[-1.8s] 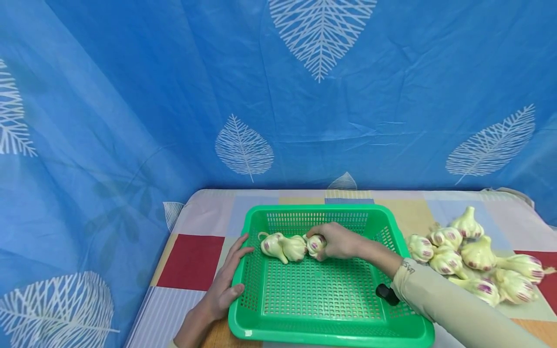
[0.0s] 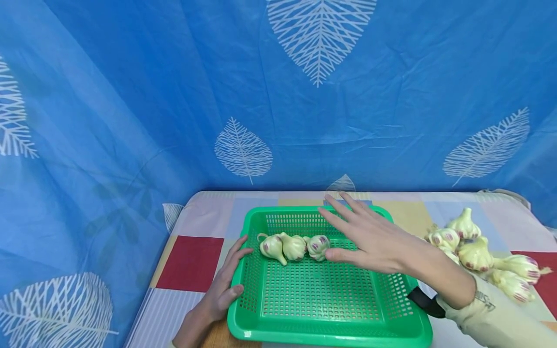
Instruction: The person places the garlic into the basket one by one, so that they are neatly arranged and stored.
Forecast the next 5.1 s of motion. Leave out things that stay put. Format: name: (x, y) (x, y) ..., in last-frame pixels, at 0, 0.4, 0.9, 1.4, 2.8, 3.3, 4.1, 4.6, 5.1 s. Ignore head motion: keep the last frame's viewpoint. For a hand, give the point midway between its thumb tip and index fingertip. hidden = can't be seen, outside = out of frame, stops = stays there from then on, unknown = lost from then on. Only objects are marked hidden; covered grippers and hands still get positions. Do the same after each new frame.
right hand: (326, 231) (357, 229) (396, 232) (423, 240) unknown

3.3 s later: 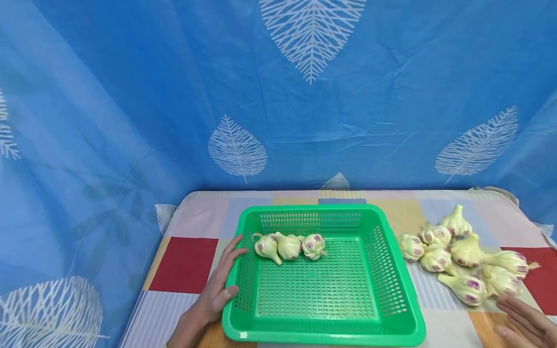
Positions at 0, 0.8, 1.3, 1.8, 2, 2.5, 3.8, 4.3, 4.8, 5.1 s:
long-stemmed garlic bulb with purple patch: (468, 289) (468, 289) (465, 284) (464, 284) (465, 284) (472, 275) (507, 226) (468, 221) (426, 210) (399, 209)

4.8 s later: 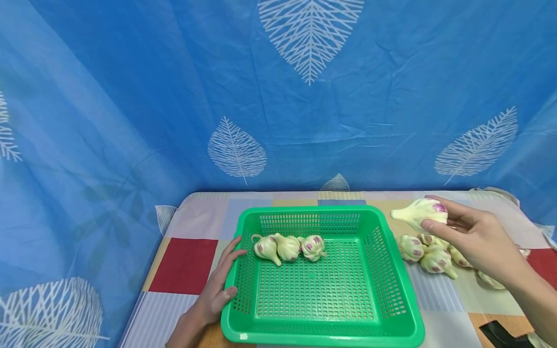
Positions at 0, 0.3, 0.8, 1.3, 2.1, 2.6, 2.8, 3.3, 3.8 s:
long-stemmed garlic bulb with purple patch: (425, 213) (398, 212) (356, 227) (345, 239) (340, 244) (342, 250) stops
right hand: (432, 212) (404, 210) (355, 226) (341, 243) (335, 244) (343, 235) (346, 232) (365, 231) (421, 230)

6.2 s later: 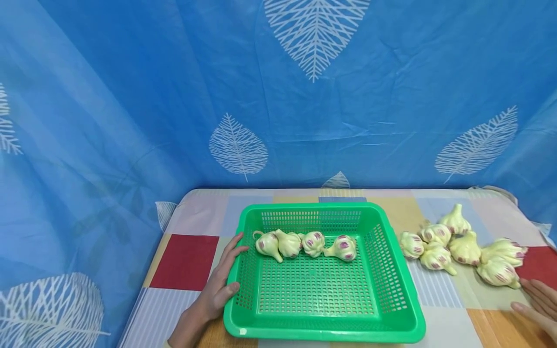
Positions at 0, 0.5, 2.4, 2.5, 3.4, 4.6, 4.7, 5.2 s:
wide garlic bulb with thin stem: (498, 272) hidden hidden hidden (510, 214) (340, 222) (329, 226) (288, 253)

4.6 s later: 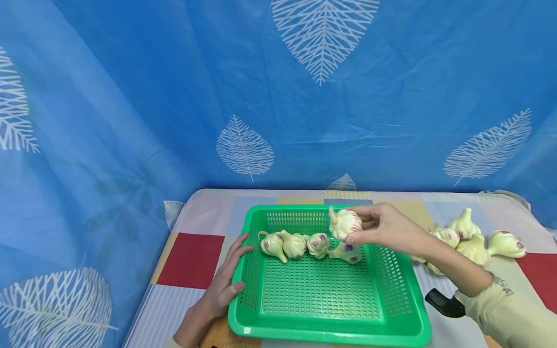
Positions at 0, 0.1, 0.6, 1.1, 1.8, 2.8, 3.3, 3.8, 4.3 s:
wide garlic bulb with thin stem: (346, 224) (335, 228) (293, 255) (275, 263) (268, 268) stops
right hand: (348, 224) (337, 229) (291, 258) (271, 271) (265, 272) (269, 259) (283, 262) (327, 247) (377, 237)

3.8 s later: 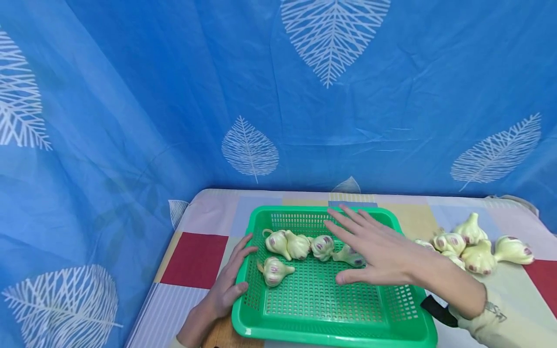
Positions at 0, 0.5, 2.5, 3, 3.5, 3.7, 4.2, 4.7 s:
right hand: (332, 249) (383, 240) unknown

